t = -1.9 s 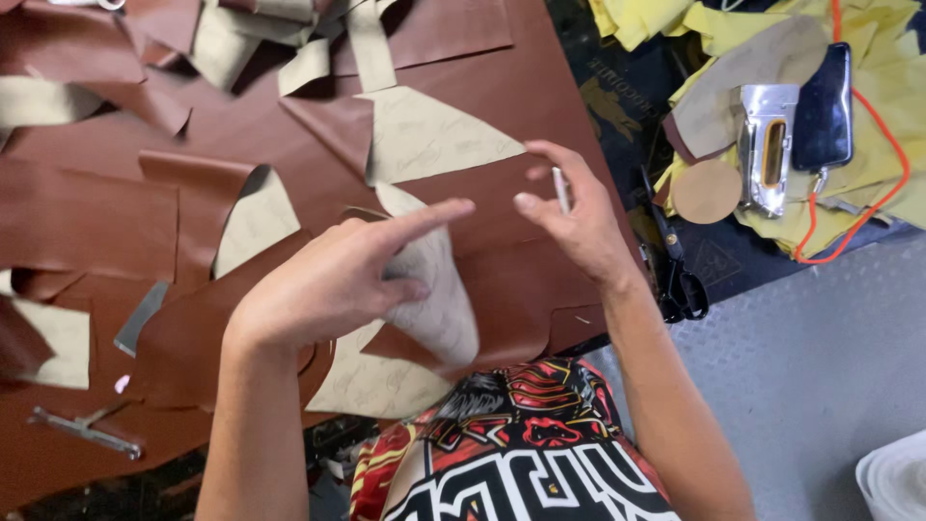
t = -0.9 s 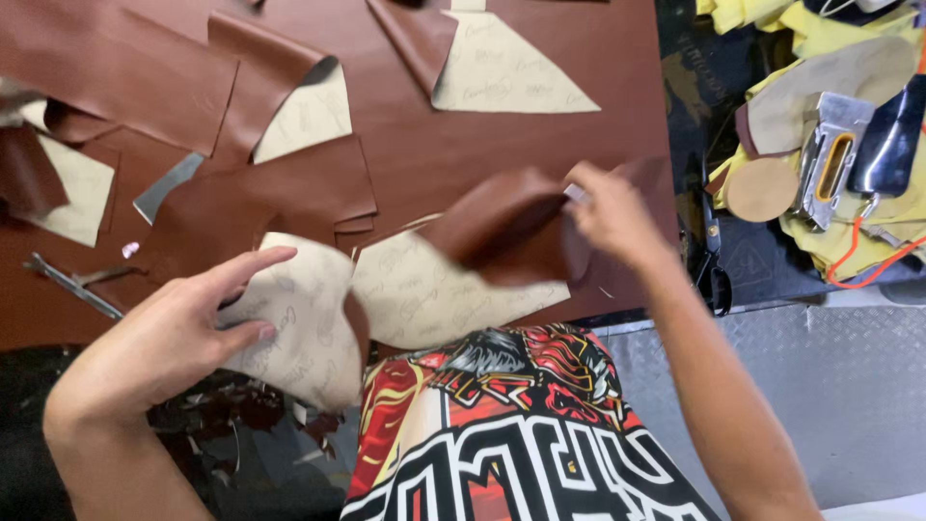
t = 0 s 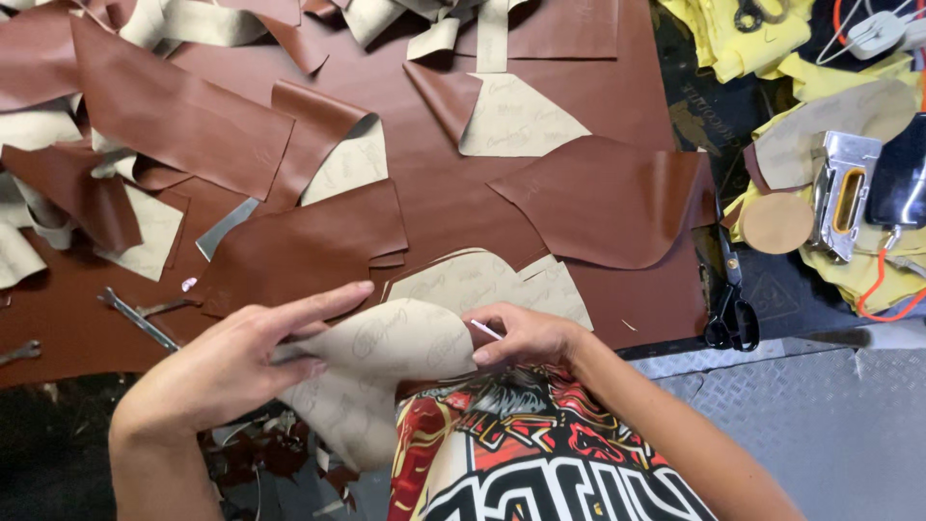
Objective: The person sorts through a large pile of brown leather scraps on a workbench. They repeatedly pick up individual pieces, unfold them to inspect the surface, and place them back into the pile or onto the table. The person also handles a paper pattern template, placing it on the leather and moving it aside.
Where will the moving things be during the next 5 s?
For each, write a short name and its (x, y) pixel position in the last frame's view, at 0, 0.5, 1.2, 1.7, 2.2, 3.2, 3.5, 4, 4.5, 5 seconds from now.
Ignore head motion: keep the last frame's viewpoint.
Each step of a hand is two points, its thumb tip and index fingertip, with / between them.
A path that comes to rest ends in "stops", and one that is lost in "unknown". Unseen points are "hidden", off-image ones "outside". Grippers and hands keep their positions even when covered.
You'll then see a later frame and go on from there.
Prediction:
beige-backed leather pattern piece: (379, 362) (443, 345) (462, 309) (465, 304) (452, 323) (460, 311) stops
notched brown leather panel: (608, 200) (608, 200) (608, 200) (608, 200) (608, 200) (608, 200) (602, 194) (600, 130) (547, 165) (545, 189)
left hand: (316, 374)/(366, 287) (374, 337)/(382, 256) (388, 307)/(366, 286) (381, 281)/(372, 282) (361, 335)/(357, 336) (340, 332)/(330, 319) (341, 330)/(331, 317) (295, 272)/(260, 241) (258, 238)/(238, 216) (187, 125)/(101, 102)
right hand: (478, 361)/(443, 340) (519, 330)/(518, 286) (550, 275)/(567, 239) (557, 267)/(582, 247) (568, 279)/(580, 280) (643, 235)/(676, 228) (653, 216)/(668, 211) (648, 140)/(648, 138) (547, 213)/(532, 219) (492, 233)/(499, 223)

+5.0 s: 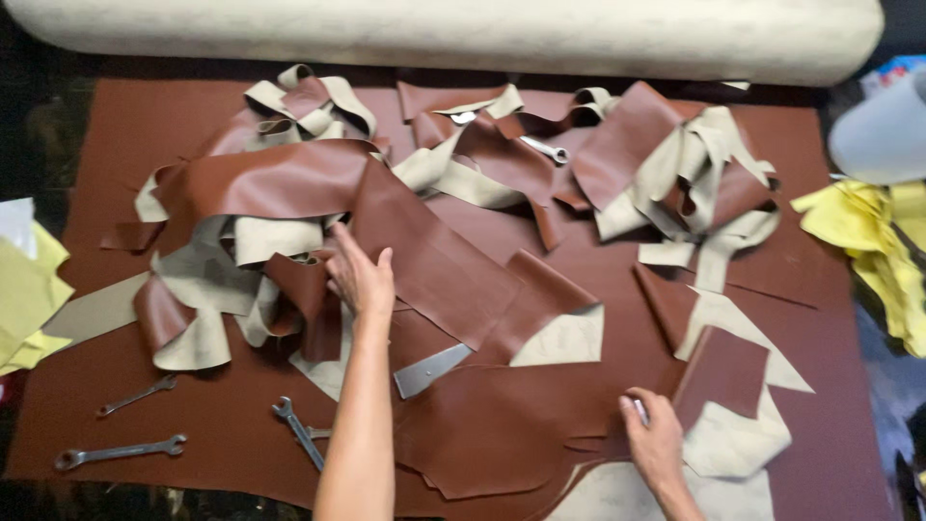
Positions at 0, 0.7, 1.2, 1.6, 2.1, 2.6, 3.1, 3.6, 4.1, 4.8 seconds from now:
long brown leather strip: (275, 181) (275, 181) (195, 28) (246, 109) (343, 161) hidden hidden hidden hidden hidden
heap of brown and beige leather scraps: (253, 268) (253, 268) (253, 268) (253, 268) (268, 250) (338, 201) (334, 176) (341, 168) (341, 130) (343, 192)
left hand: (388, 251)/(338, 225) (286, 255)/(237, 202) (118, 18)/(142, 41) (94, 22)/(129, 15) (313, 233)/(243, 188) (434, 176)/(405, 149) (322, 131)/(315, 113) (336, 155)/(306, 90) (267, 85)/(277, 79) (250, 130)/(235, 103)
right hand: (623, 400)/(629, 390) (617, 358)/(623, 354) (619, 364)/(625, 360) (613, 362)/(620, 357) (622, 359)/(627, 356) (631, 361)/(637, 356) (627, 362)/(633, 357) (623, 359)/(630, 353) stops

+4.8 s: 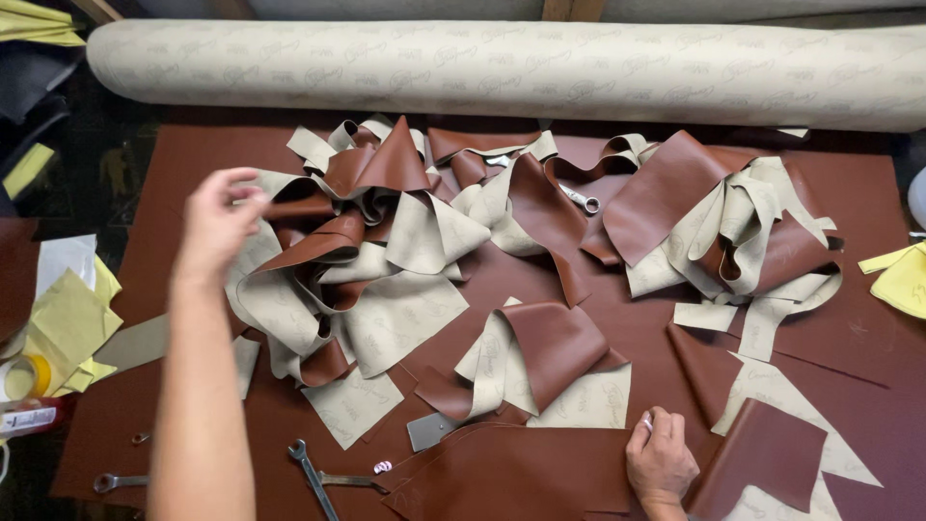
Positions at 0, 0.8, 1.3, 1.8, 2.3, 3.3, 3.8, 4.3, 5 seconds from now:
pointed brown leather panel: hidden hidden hidden hidden hidden hidden (605, 229) (527, 301) (541, 310)
heap of brown and beige leather scraps: (354, 253) (350, 270) (342, 263) (325, 236) (342, 252) stops
left hand: (267, 201)/(254, 177) (357, 324)/(350, 320) (367, 281)/(354, 255) (322, 276)/(323, 242) (670, 296)/(723, 247) (484, 216)/(493, 189) (562, 196)/(557, 201) (485, 261)/(483, 235) (490, 299)/(517, 277)
right hand: (645, 418)/(652, 413) (644, 418)/(651, 413) (641, 420)/(647, 413) (637, 423)/(645, 415) (629, 424)/(640, 412) (624, 423)/(637, 412) (626, 430)/(639, 419) (633, 425)/(644, 415) (645, 430)/(656, 418)

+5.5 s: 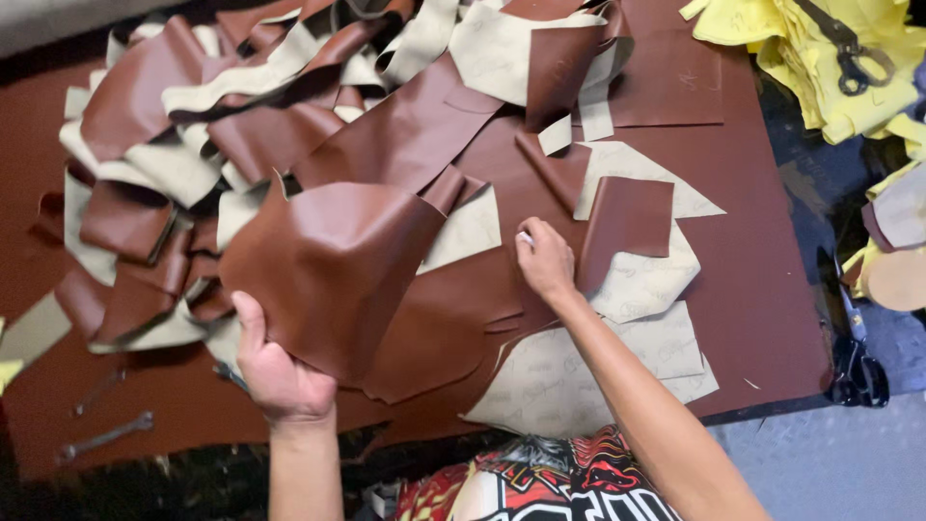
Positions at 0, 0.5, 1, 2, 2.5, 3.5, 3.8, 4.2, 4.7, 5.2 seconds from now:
notched brown leather panel: (634, 243) (634, 243) (634, 243) (634, 243) (606, 223) (539, 408) (515, 363) (496, 314) (665, 286) (672, 250)
pointed brown leather panel: (330, 272) (236, 302) (429, 306) (441, 315) (415, 325) (434, 286) (409, 231) (404, 225) (515, 243) (559, 224)
left hand: (238, 294)/(276, 247) (115, 350)/(157, 293) (488, 356)/(479, 297) (399, 323)/(387, 298) (516, 332)/(509, 310) (442, 340)/(426, 277) (425, 255)/(420, 184) (445, 241)/(382, 132) (504, 291)/(495, 187) (551, 272)/(529, 245)
right hand: (522, 235)/(527, 228) (535, 302)/(535, 301) (542, 318)/(542, 316) (592, 297)/(601, 285) (611, 222)/(639, 209) (507, 335)/(499, 288) (548, 337)/(524, 255) (541, 287)/(536, 250) (645, 228)/(624, 214) (744, 220)/(749, 205)

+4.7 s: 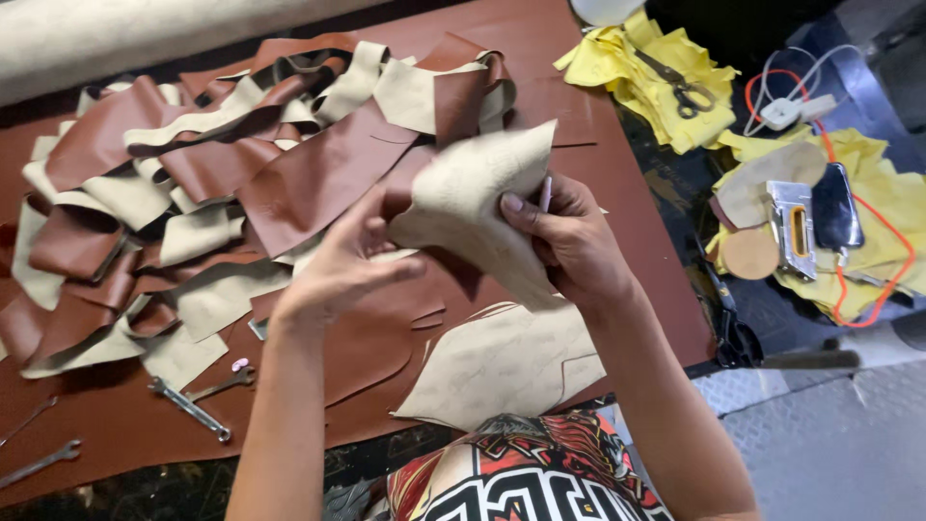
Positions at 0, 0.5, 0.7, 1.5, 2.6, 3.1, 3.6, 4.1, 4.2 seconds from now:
notched brown leather panel: (489, 203) (561, 230) (575, 236) (546, 197) (523, 307) (529, 296) (482, 308) (489, 316) (555, 309)
pointed brown leather panel: (427, 232) (477, 235) stops
curved brown leather panel: (369, 340) (369, 340) (369, 340) (369, 340) (369, 340) (369, 340) (369, 340) (277, 331) (276, 336)
left hand: (419, 266)/(405, 187) (480, 277)/(460, 258) (476, 287)/(451, 255) (408, 266)/(402, 253) (425, 311)/(419, 294) (415, 318)/(421, 313) (399, 336)/(394, 324) (370, 347)/(359, 337) (376, 354)/(369, 346)
right hand: (508, 196)/(495, 190) (620, 212)/(622, 200) (649, 236)/(653, 225) (668, 260)/(673, 234) (626, 318)/(635, 300) (662, 300)/(662, 290) (625, 284)/(625, 270) (628, 280)/(633, 265) (614, 283)/(617, 270)

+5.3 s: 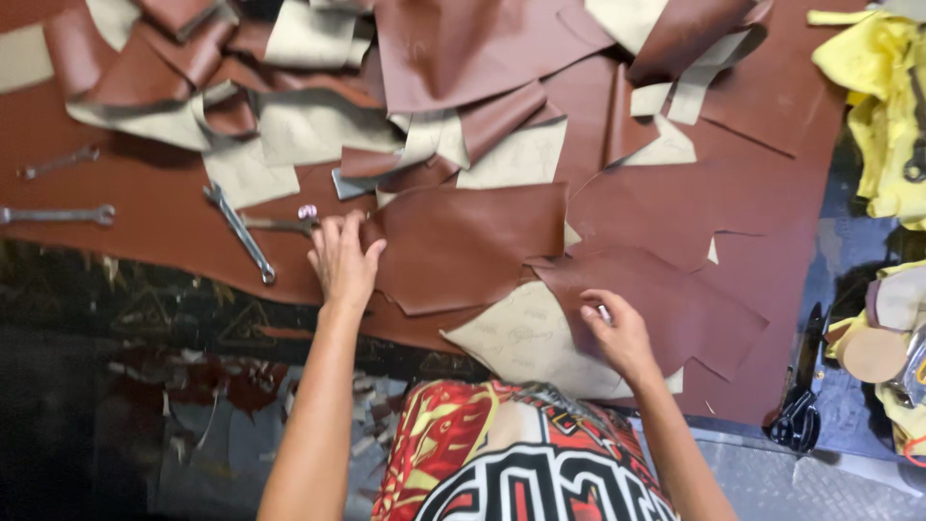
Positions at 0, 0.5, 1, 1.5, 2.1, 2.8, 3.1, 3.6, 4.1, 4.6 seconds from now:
curved brown leather panel: (463, 246) (447, 258) (411, 260) (411, 260) (411, 260) hidden hidden hidden hidden hidden
heap of brown and beige leather scraps: (224, 72) (224, 72) (224, 72) (224, 72) (291, 7) (221, 25) outside (328, 49) (347, 18) (349, 39)
bundle of beige and brown leather strips: (680, 36) (680, 36) (680, 36) (598, 32) (517, 46) hidden hidden hidden hidden hidden
wide brown leather strip: (760, 101) (760, 101) (760, 101) (760, 101) (760, 101) (734, 106) (790, 7) (857, 27) stops
left hand: (381, 247)/(360, 219) (353, 243)/(349, 218) (361, 253)/(356, 233) (392, 232)/(373, 205) (414, 168)/(412, 116) (182, 101)/(145, 44) (271, 46)/outside (533, 71)/(565, 18) outside (559, 27)/(561, 26)
right hand: (587, 311)/(586, 298) (579, 303)/(580, 289) (680, 162)/(717, 148) (515, 91)/(514, 45) (599, 150)/(632, 104) (648, 110)/(663, 90) (841, 22)/(861, 18) (595, 151)/(605, 108) (590, 152)/(610, 117) (586, 155)/(604, 124)

